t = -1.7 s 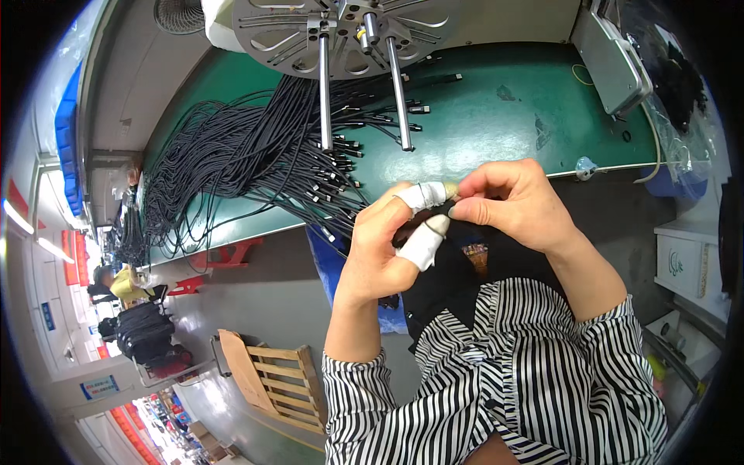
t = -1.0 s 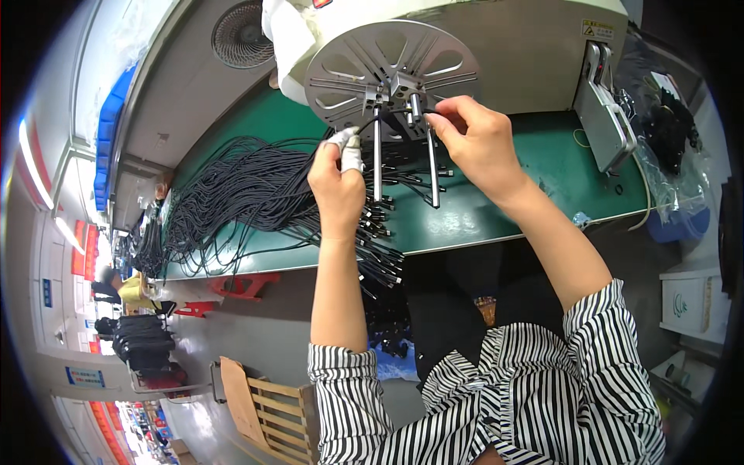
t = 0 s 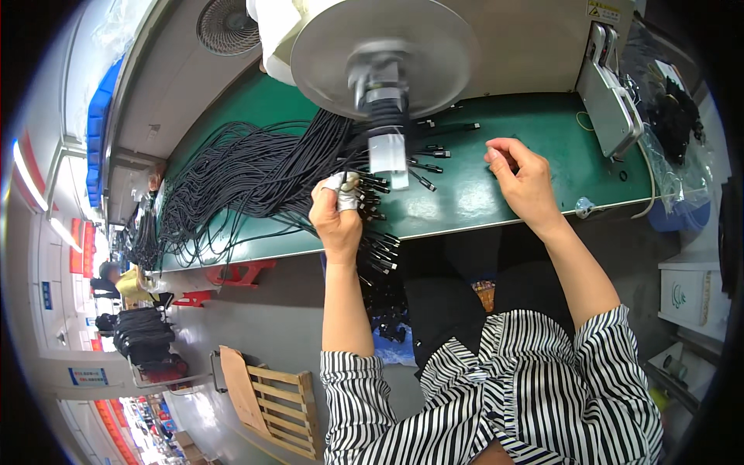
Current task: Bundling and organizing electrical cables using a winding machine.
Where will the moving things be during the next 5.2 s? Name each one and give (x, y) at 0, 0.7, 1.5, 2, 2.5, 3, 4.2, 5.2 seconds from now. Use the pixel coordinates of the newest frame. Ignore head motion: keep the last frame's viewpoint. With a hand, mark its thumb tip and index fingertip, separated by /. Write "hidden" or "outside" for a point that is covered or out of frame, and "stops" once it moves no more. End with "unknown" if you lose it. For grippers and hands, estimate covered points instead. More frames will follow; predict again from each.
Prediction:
black USB cable: (386, 119) (401, 135) (390, 131) (411, 177) (508, 341) hidden (467, 351) (481, 297)
left hand: (349, 189)/(349, 177) (412, 167)/(389, 141) (409, 129)/(431, 115) (441, 171)/(449, 158) (523, 362)/(531, 329) (541, 369)/(551, 349) (502, 374)/(488, 367) (476, 316)/(466, 307)
right hand: (492, 152)/(490, 145) (451, 190)/(435, 155) (434, 101)/(433, 98) (472, 194)/(459, 180) (481, 360)/(496, 337) (495, 385)/(520, 369) (492, 341)/(505, 332) (477, 323)/(491, 320)

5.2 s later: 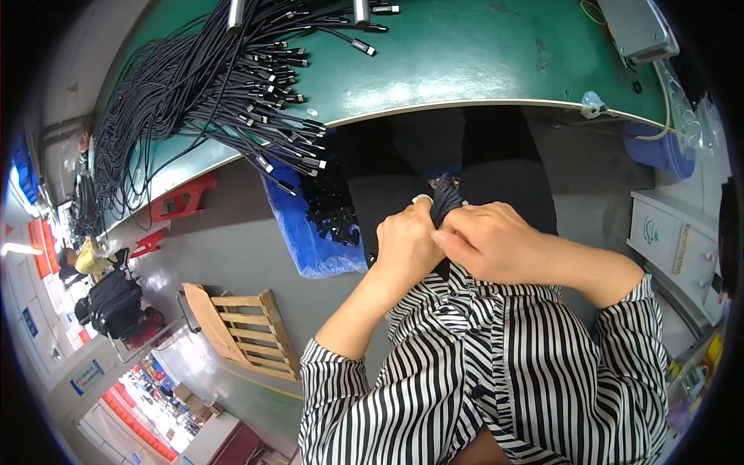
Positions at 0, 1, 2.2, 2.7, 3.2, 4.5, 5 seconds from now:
large bundle of black cable straps: hidden hidden (664, 51) (637, 118) (562, 184) (495, 196) (519, 225)
yellow rubber band: hidden hidden hidden hidden hidden (496, 154) (505, 179)
left hand: (441, 225)/(426, 213) (454, 226)/(442, 207) (458, 205)/(465, 191) (602, 233)/(565, 92) (526, 182)/(526, 149) (481, 161)/(503, 149) (513, 215)/(511, 176)
right hand: (445, 239)/(463, 236) (446, 207)/(440, 183) unknown

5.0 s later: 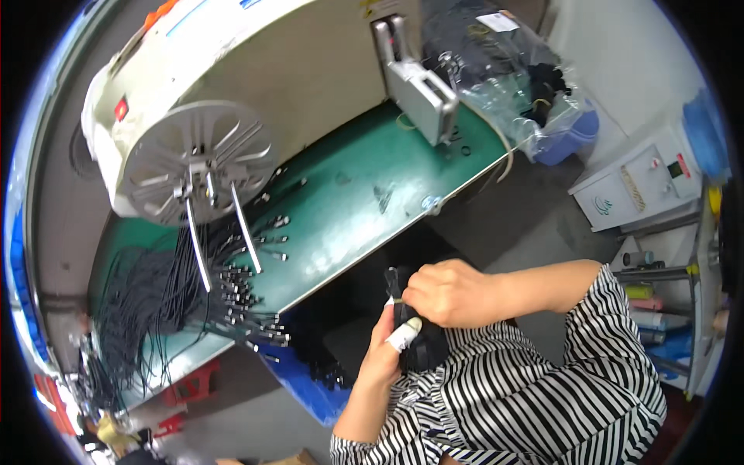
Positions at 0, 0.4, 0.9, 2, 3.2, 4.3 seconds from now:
large bundle of black cable straps: (418, 325) (432, 328) (415, 335) (412, 286) (463, 232) (348, 201)
yellow rubber band: (398, 301) (421, 304) hidden (404, 287) hidden hidden
left hand: (416, 320)/(410, 292) (437, 327)/(429, 300) (390, 296)/(417, 286) (397, 299)/(393, 291) (456, 302)/(463, 275) (317, 208)/(332, 193)
right hand: (423, 304)/(426, 297) (443, 311)/(447, 303) (462, 310)/(426, 280) (405, 323)/(396, 307) (452, 250)/(431, 232) (354, 195)/(360, 203)

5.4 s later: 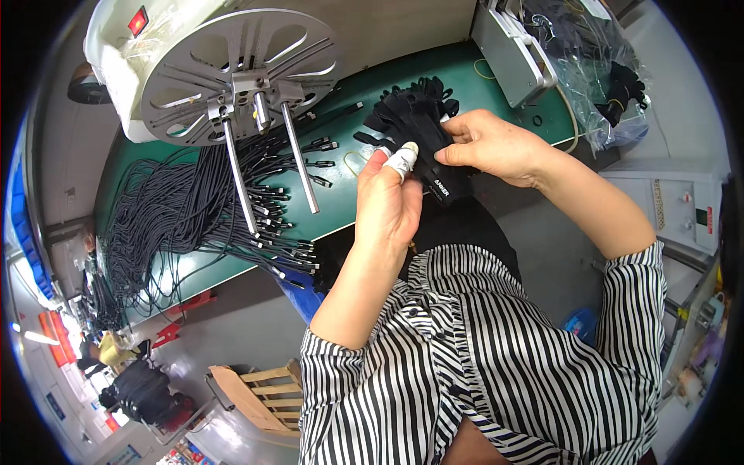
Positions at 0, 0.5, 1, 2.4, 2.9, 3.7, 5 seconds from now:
right hand: (437, 154)/(435, 156) (451, 152)/(464, 161) (445, 159)/(454, 167) (444, 152)/(438, 151) (442, 149)/(430, 144) (446, 158)/(435, 156) (442, 151)/(430, 148)

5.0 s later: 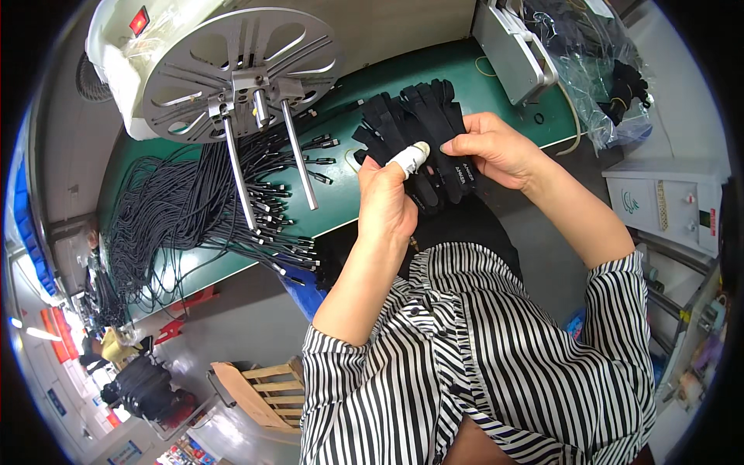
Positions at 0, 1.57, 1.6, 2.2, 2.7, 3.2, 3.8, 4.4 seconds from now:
large bundle of black cable straps: (418, 142) (381, 172) (380, 172) (385, 177) (383, 167) (382, 168) (394, 179) (396, 181)
left hand: (417, 147)/(409, 130) (388, 170)/(388, 151) (387, 171)/(387, 152) (359, 169)/(388, 144) (368, 161)/(387, 141) (364, 177)/(386, 152) (375, 188)/(385, 169) (383, 194)/(380, 173)
right hand: (446, 145)/(434, 143) (443, 96)/(464, 94) (446, 92)/(469, 89) (440, 63)/(438, 71) (431, 140)/(432, 134) (410, 187)/(410, 161) (424, 178)/(421, 164) (414, 187)/(416, 176)

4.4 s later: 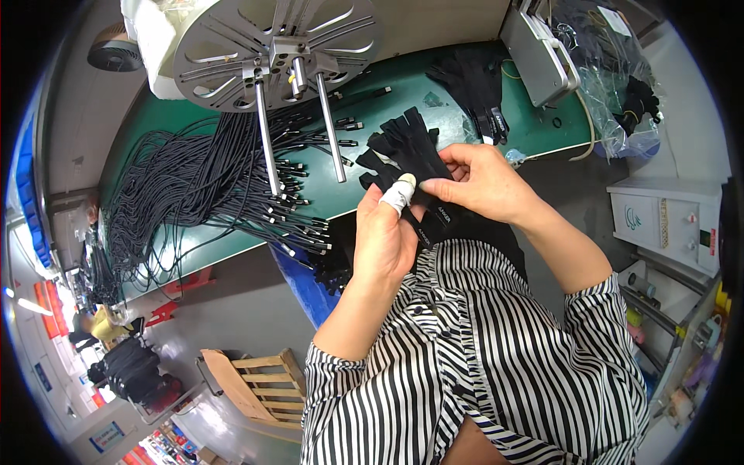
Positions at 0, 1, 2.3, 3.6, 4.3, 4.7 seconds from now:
large bundle of black cable straps: (418, 169) (417, 126) (436, 112) (407, 113) stops
single black cable strap: hidden hidden (384, 146) (396, 208) (320, 223) (370, 197)
left hand: (404, 180)/(402, 161) (416, 125)/(393, 113) (376, 140)/(367, 128) (405, 217)/(398, 196) (323, 235)/(302, 218) (359, 224)/(339, 201)
right hand: (434, 177)/(436, 167) (438, 128)/(440, 113) (417, 95)/(411, 84) (403, 213)/(409, 207) (378, 150)/(388, 130) (375, 169)/(363, 191)

